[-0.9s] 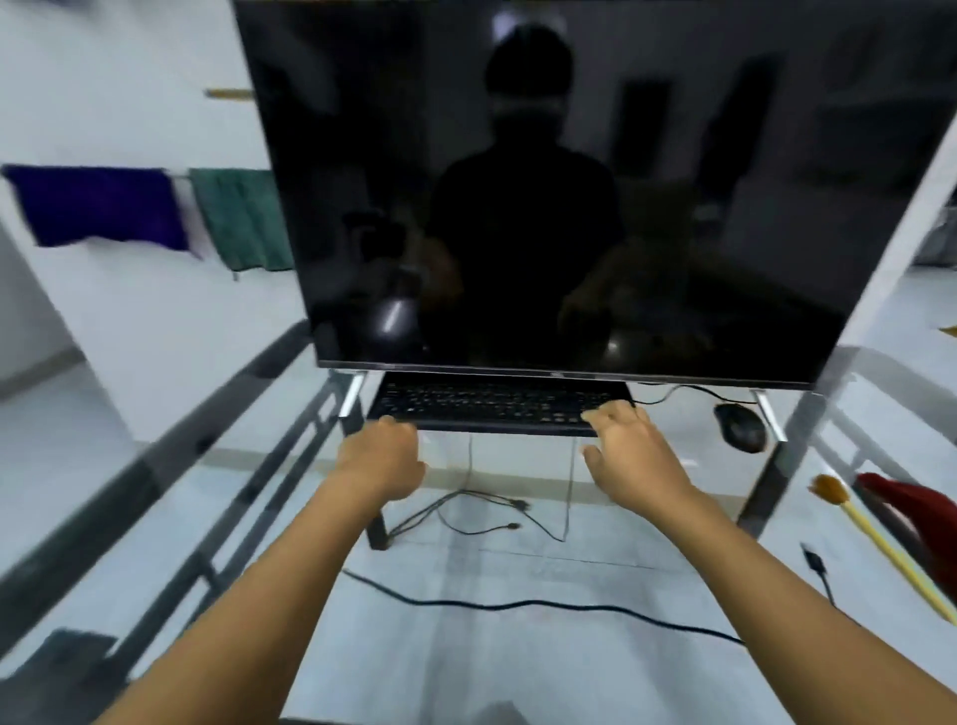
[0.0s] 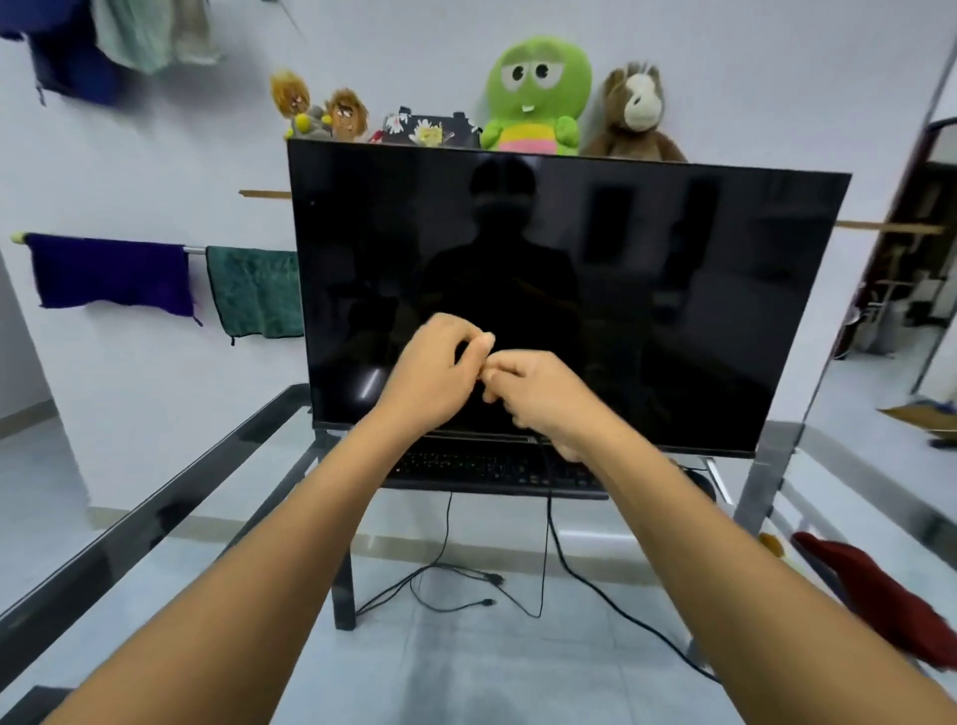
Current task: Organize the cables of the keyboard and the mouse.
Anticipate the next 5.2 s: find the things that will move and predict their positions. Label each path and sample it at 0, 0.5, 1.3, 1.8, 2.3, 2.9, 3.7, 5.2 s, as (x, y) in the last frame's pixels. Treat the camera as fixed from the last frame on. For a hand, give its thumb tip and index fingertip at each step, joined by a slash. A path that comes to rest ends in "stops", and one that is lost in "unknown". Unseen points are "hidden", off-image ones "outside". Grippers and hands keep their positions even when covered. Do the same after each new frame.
black USB cable: (553, 531) (572, 225) (532, 283) (560, 328) (567, 349) (576, 373) (577, 412) (638, 494)
left hand: (485, 336)/(482, 365) (476, 175)/(502, 158) (482, 208)/(509, 219) (553, 300)/(572, 356) (551, 313)/(556, 361) (561, 307)/(565, 352) (560, 369)/(575, 401) (630, 480)/(616, 473)
right hand: (485, 368)/(469, 387) (598, 284)/(581, 301) (553, 307)/(532, 313) (582, 294)/(583, 307) (555, 369)/(538, 378) (571, 350)/(546, 361) (595, 392)/(570, 396) (665, 475)/(653, 475)

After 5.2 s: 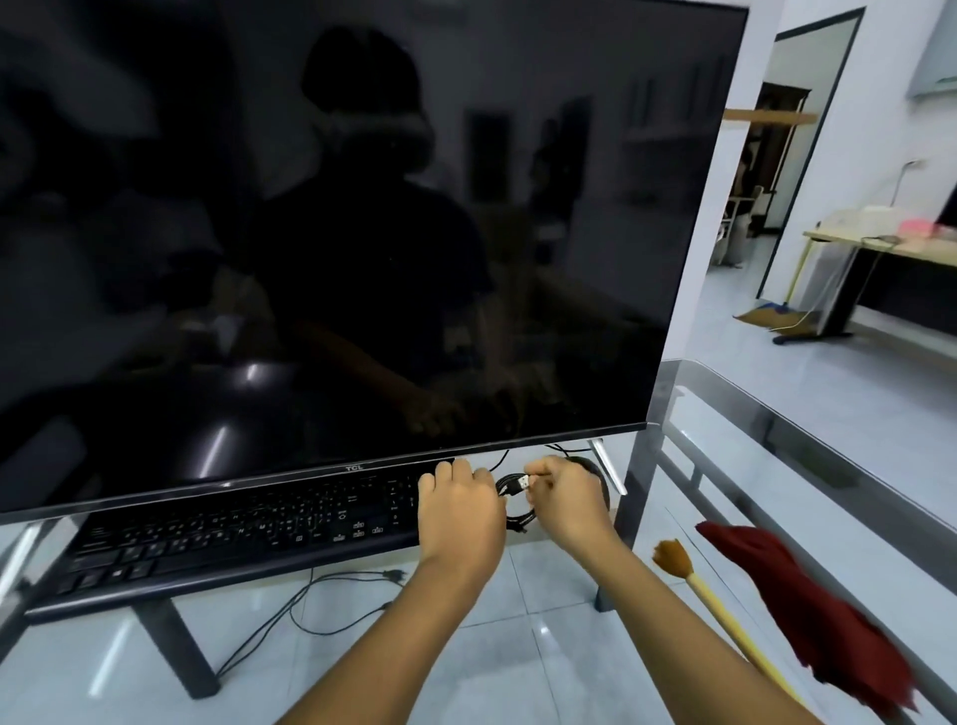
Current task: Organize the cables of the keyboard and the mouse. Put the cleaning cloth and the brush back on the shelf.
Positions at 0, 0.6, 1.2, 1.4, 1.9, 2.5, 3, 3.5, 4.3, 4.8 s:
yellow-handled brush: (725, 617) (725, 617) (725, 617) (739, 632) (771, 667) (717, 518) outside outside (608, 94) (611, 83)
dark red cleaning cloth: (808, 613) (808, 613) (808, 613) (808, 613) (805, 618) (800, 593) outside outside (660, 95) (652, 104)
left hand: (498, 495)/(480, 484) (507, 519)/(501, 478) (524, 503)/(509, 459) (588, 518)/(559, 484) (740, 606)/(706, 606) (716, 512)/(698, 523) outside outside (596, 95)/(586, 117) unknown
right hand: (543, 477)/(527, 480) (551, 576)/(534, 539) (553, 506)/(539, 465) (635, 508)/(625, 475) (777, 554)/(789, 555) (759, 537)/(801, 549) outside outside (636, 78)/(634, 90) (639, 94)/(634, 101)

